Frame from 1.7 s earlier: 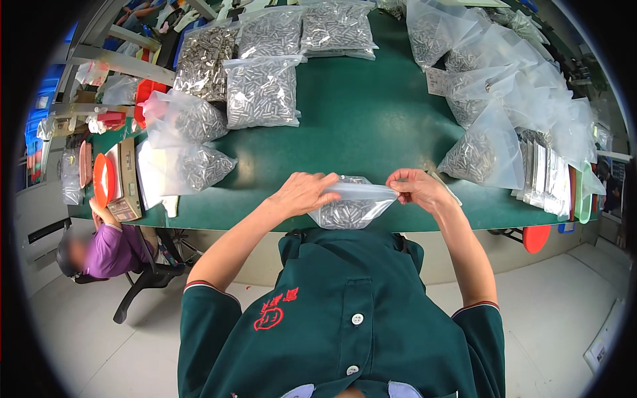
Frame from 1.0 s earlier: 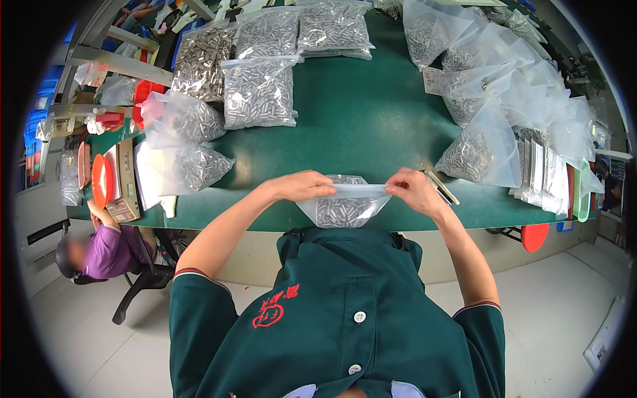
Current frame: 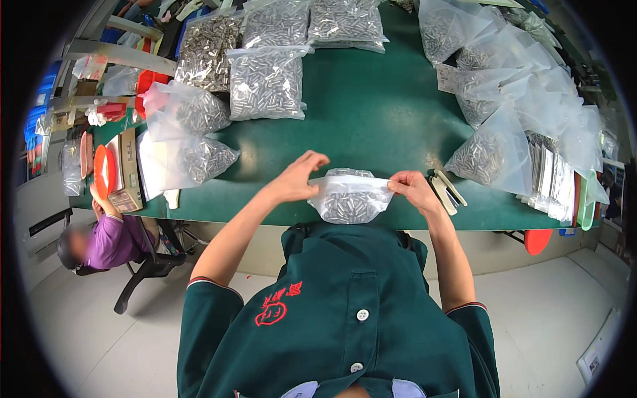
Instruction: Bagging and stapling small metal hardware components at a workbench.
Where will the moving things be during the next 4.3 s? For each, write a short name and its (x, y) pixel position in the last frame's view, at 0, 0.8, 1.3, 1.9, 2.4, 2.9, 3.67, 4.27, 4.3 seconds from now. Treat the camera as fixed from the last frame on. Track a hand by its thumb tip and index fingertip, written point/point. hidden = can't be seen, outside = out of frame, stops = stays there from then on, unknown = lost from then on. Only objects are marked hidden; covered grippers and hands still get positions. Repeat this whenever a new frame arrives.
beige stapler: (445, 191) (445, 191) (445, 191) (445, 191) (444, 191) (448, 185) (378, 161) stops
left hand: (318, 186)/(324, 173) (354, 177)/(340, 182) (353, 178)/(343, 184) (367, 176)/(362, 179) (369, 172)/(366, 175) (373, 171)/(371, 176) (381, 174)/(380, 170) stops
right hand: (384, 185)/(383, 189) (383, 185)/(383, 186) (384, 178)/(382, 184) (385, 177)/(383, 182) (428, 193)/(454, 178) (434, 185)/(448, 170) (393, 148)/(398, 140) (400, 139)/(402, 139) (400, 138)/(401, 139)

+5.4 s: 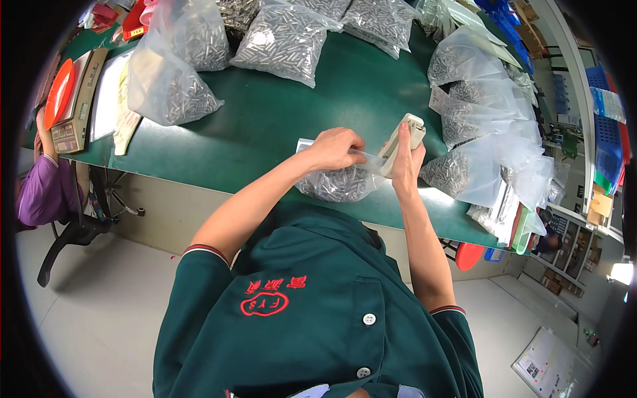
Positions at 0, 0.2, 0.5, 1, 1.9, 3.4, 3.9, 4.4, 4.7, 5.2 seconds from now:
beige stapler: (401, 144) (393, 143) (386, 140) (386, 139) (367, 130) (357, 127) (327, 122) (319, 122) (318, 115) (428, 154)
left hand: (360, 161)/(352, 156) (360, 163)/(353, 156) (354, 158)/(353, 148) (364, 176)/(351, 156) (330, 150)/(335, 135) (310, 147)/(307, 142) (304, 147)/(300, 145) (303, 152)/(301, 141) (312, 154)/(302, 142) (312, 154)/(311, 146)
right hand: (400, 124)/(394, 132) (390, 122)/(386, 130) (389, 119)/(382, 128) (390, 116)/(378, 128) (368, 107)/(360, 116) (361, 103)/(356, 113) (326, 101)/(326, 109) (320, 97)/(318, 110) (322, 92)/(317, 108) (419, 142)/(425, 144)

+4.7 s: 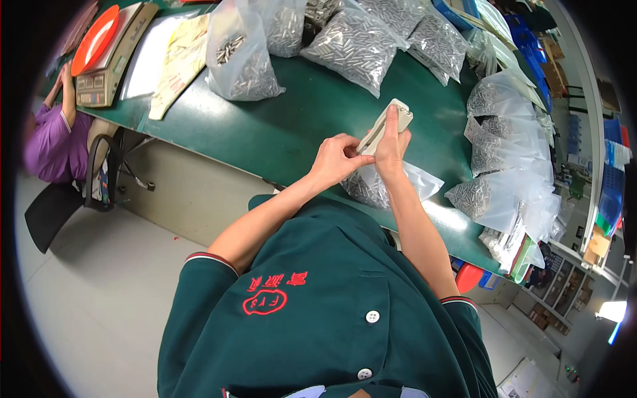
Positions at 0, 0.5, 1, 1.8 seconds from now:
clear zip bag of metal pins: (383, 185) (387, 187) (387, 187) (383, 148)
beige stapler: (384, 128) (465, 180) (447, 211) (447, 211)
left hand: (368, 163)/(357, 150) (368, 163)/(365, 155) (355, 157)/(359, 159) (383, 145)/(352, 125)
right hand: (390, 108)/(379, 121) (461, 169)/(462, 171) (423, 192)/(428, 184) (390, 150)/(393, 157)

